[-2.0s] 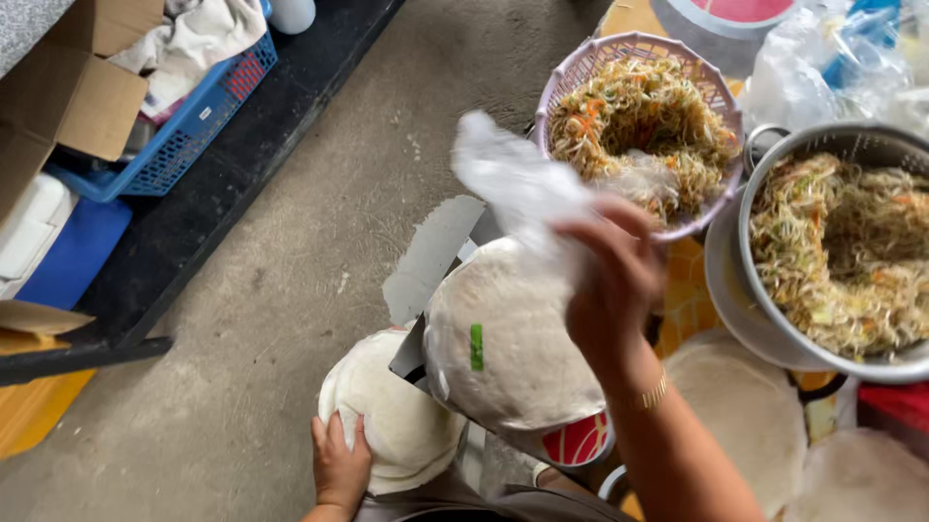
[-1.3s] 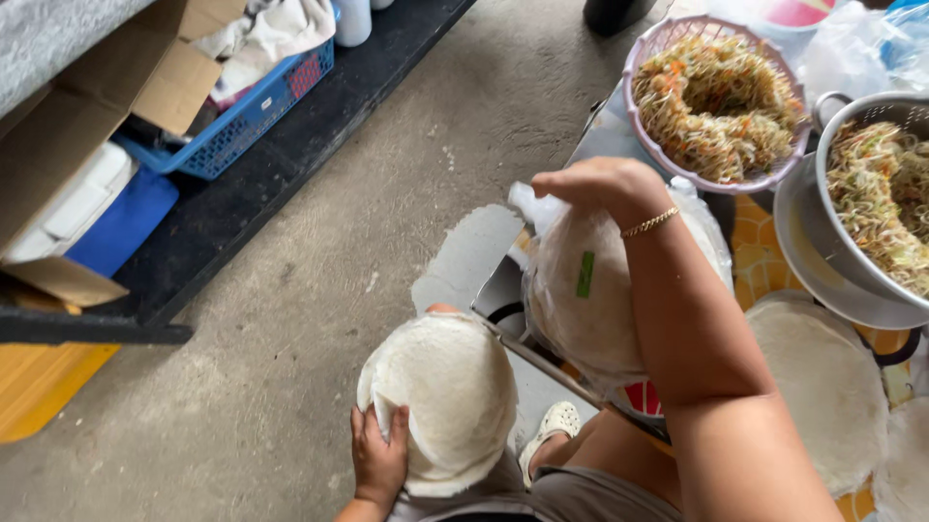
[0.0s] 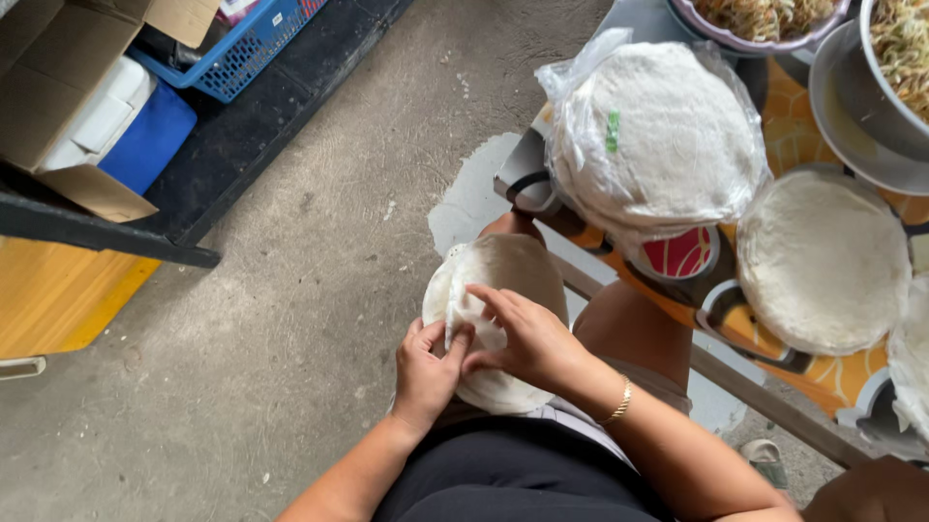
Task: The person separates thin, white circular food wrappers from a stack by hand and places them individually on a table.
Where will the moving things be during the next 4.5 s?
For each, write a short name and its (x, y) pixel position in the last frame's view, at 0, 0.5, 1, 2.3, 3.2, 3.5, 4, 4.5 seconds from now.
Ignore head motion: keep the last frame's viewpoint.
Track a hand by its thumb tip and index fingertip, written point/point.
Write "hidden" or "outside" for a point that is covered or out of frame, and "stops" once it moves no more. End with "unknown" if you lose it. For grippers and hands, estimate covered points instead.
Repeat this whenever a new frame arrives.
thin white round wrapper: (501, 312) (516, 329) (508, 319) (524, 312) (517, 318) (515, 324) stops
left hand: (470, 329)/(464, 321) (466, 337)/(453, 304) (461, 321)/(450, 318) (473, 304)/(476, 285) (498, 300)/(505, 286) (485, 286)/(492, 278) (493, 293)/(503, 281) (490, 279)/(489, 267)
right hand: (471, 352)/(470, 290) (497, 327)/(499, 313) (510, 302)/(507, 290) (524, 292)/(532, 277) (524, 296)/(540, 280) (542, 284)/(555, 284) (526, 296)/(545, 286) (553, 280)/(560, 278)

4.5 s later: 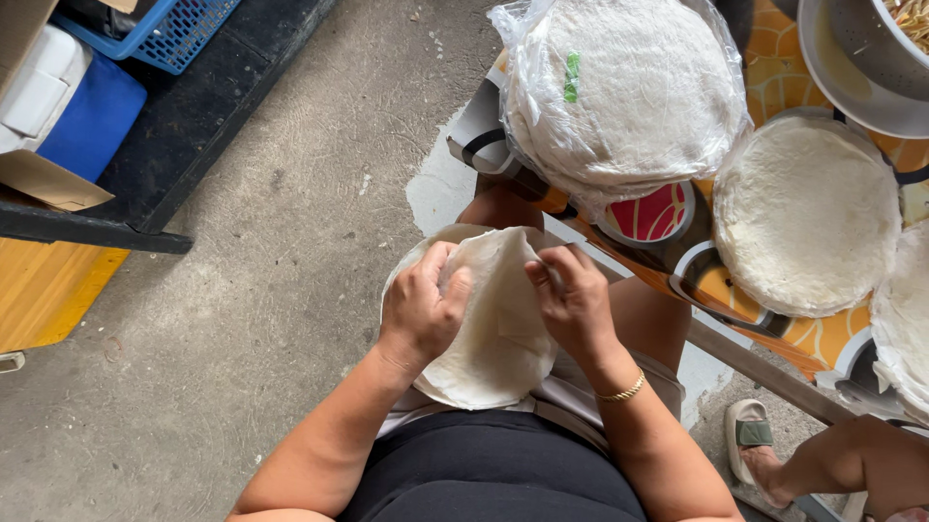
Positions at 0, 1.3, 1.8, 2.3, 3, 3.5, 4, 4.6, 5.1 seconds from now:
small stack of white wrappers: (470, 316) (471, 301) (457, 301) (457, 301) (455, 301) (456, 300) (458, 301) (454, 298) (450, 296)
thin white round wrapper: (491, 315) outside outside outside outside outside (910, 314) (927, 302) (908, 303)
left hand: (463, 271)/(462, 258) (421, 253)/(418, 248) (414, 255)/(405, 249) (416, 256)/(406, 248) (416, 257)/(405, 252) (419, 258)/(405, 252) (421, 261)/(407, 250) (419, 260)/(401, 255) (415, 261)/(400, 247)
right hand: (531, 263)/(539, 260) outside outside outside outside outside outside outside outside

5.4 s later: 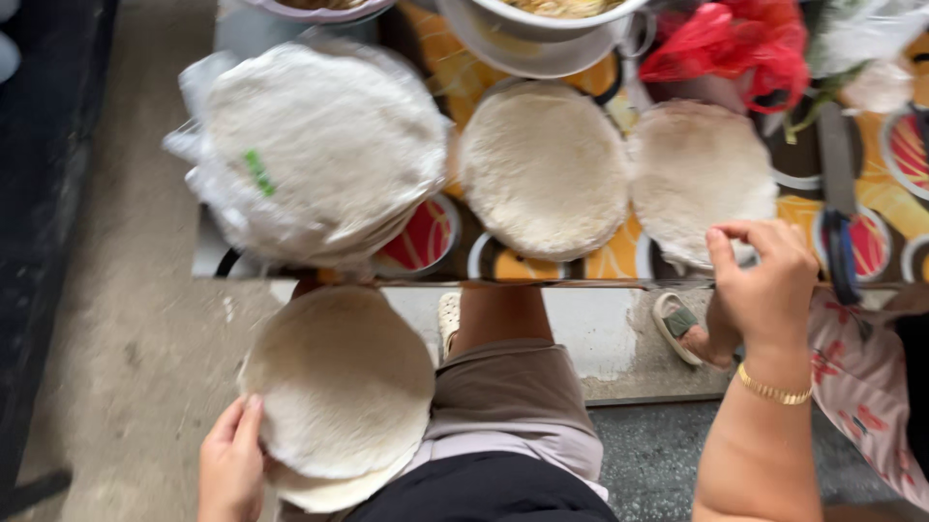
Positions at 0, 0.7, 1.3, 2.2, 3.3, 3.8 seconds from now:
small stack of white wrappers: (337, 394) (340, 401) (313, 416) (320, 407) (314, 412) (321, 405)
thin white round wrapper: hidden (351, 381) (367, 376) (360, 373) (360, 388) (368, 370)
left hand: (255, 398)/(265, 387) (309, 420)/(313, 400) (351, 420)/(358, 396) (342, 423)/(333, 389) (321, 420)/(317, 397) (341, 395)/(329, 387)
right hand: (712, 241)/(719, 240) (331, 451)/(318, 405) (360, 402)/(359, 398) (340, 420)/(349, 391) (331, 414)/(331, 392) (348, 394)/(342, 379)

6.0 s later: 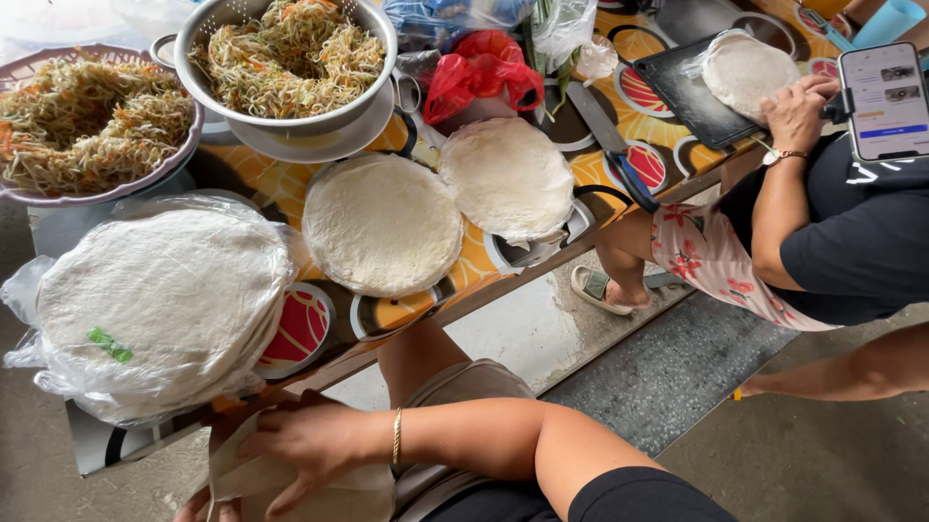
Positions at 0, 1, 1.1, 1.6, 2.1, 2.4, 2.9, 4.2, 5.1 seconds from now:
small stack of white wrappers: (302, 476) (284, 512) (287, 512) (296, 511) outside outside outside outside outside
thin white round wrapper: (312, 476) (285, 484) (284, 478) (355, 374) (440, 253) (370, 210) (380, 228) (339, 251) (339, 251)
left hand: (217, 479)/(206, 493) (188, 510)/(187, 517) outside outside outside outside outside outside outside
right hand: (284, 506)/(248, 453) (276, 432)/(271, 424) (299, 405)/(291, 399) (402, 311)/(408, 314) (451, 232)/(432, 213) (430, 158)/(402, 133) (427, 198)/(422, 167) outside outside

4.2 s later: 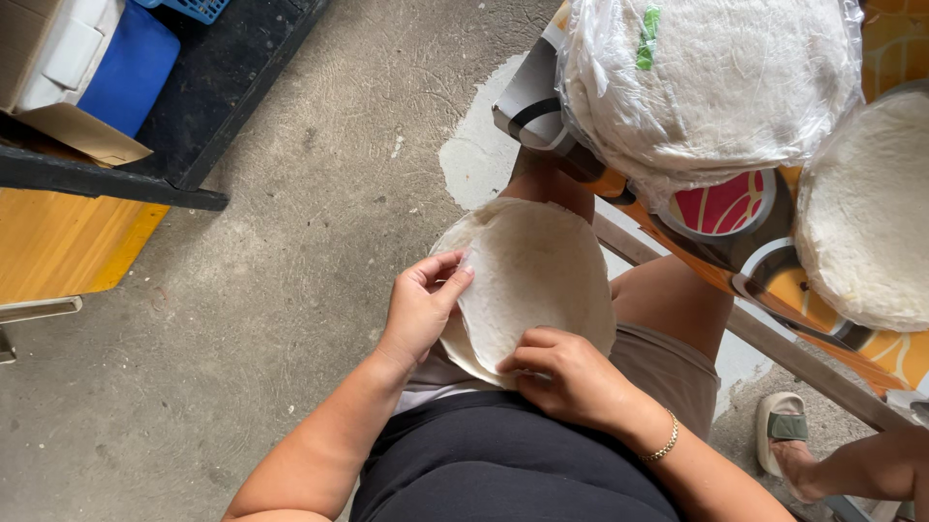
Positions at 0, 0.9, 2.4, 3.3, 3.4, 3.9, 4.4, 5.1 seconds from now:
small stack of white wrappers: (520, 294) (519, 293) (503, 284) (509, 292) stops
thin white round wrapper: (531, 290) (533, 286) (549, 297) (542, 305) (539, 305) (553, 281) (539, 289) (531, 292)
left hand: (472, 269)/(472, 254) (465, 283)/(475, 284) (496, 310)/(505, 276) (523, 315)/(503, 255) (506, 301)/(495, 256) (510, 301)/(511, 289) (489, 320)/(500, 271) (494, 306)/(490, 263)
right hand: (519, 382)/(501, 370) (497, 345)/(484, 317) (555, 302)/(566, 311) (514, 318)/(508, 301) (518, 316)/(509, 302) (519, 300)/(521, 270) (538, 279)/(536, 268) (519, 285)/(515, 272)

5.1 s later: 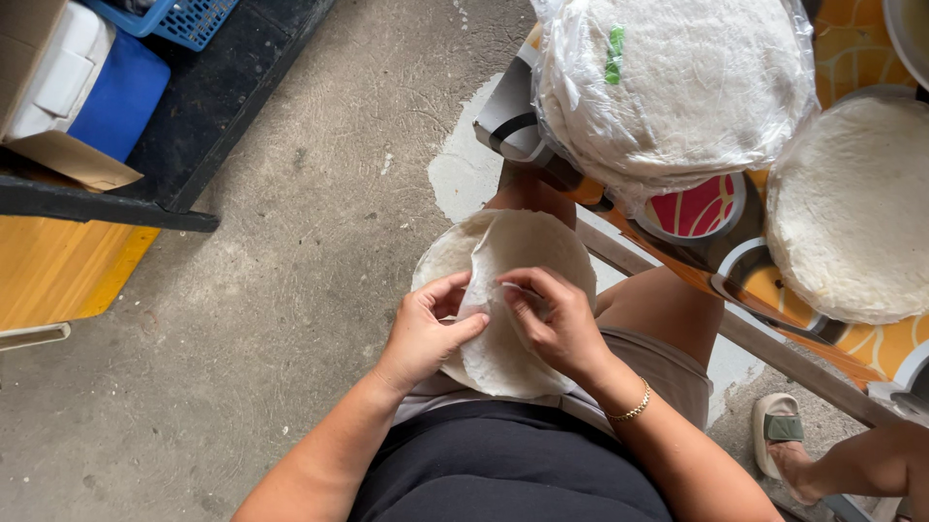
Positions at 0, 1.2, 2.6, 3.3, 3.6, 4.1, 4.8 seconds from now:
thin white round wrapper: (520, 302) (523, 298) (526, 300) (523, 308) (510, 310) (512, 309) (799, 303)
left hand: (485, 317)/(479, 276) (474, 319)/(473, 271) (474, 306)/(481, 270) (489, 293)/(487, 277) (464, 285)/(474, 265) (454, 259)/(453, 266) (449, 263)/(447, 267)
right hand: (508, 295)/(503, 283) (483, 307)/(489, 278) (498, 283)/(502, 270) (497, 280)/(493, 261) (512, 271)/(510, 262) (581, 241)/(583, 241) outside

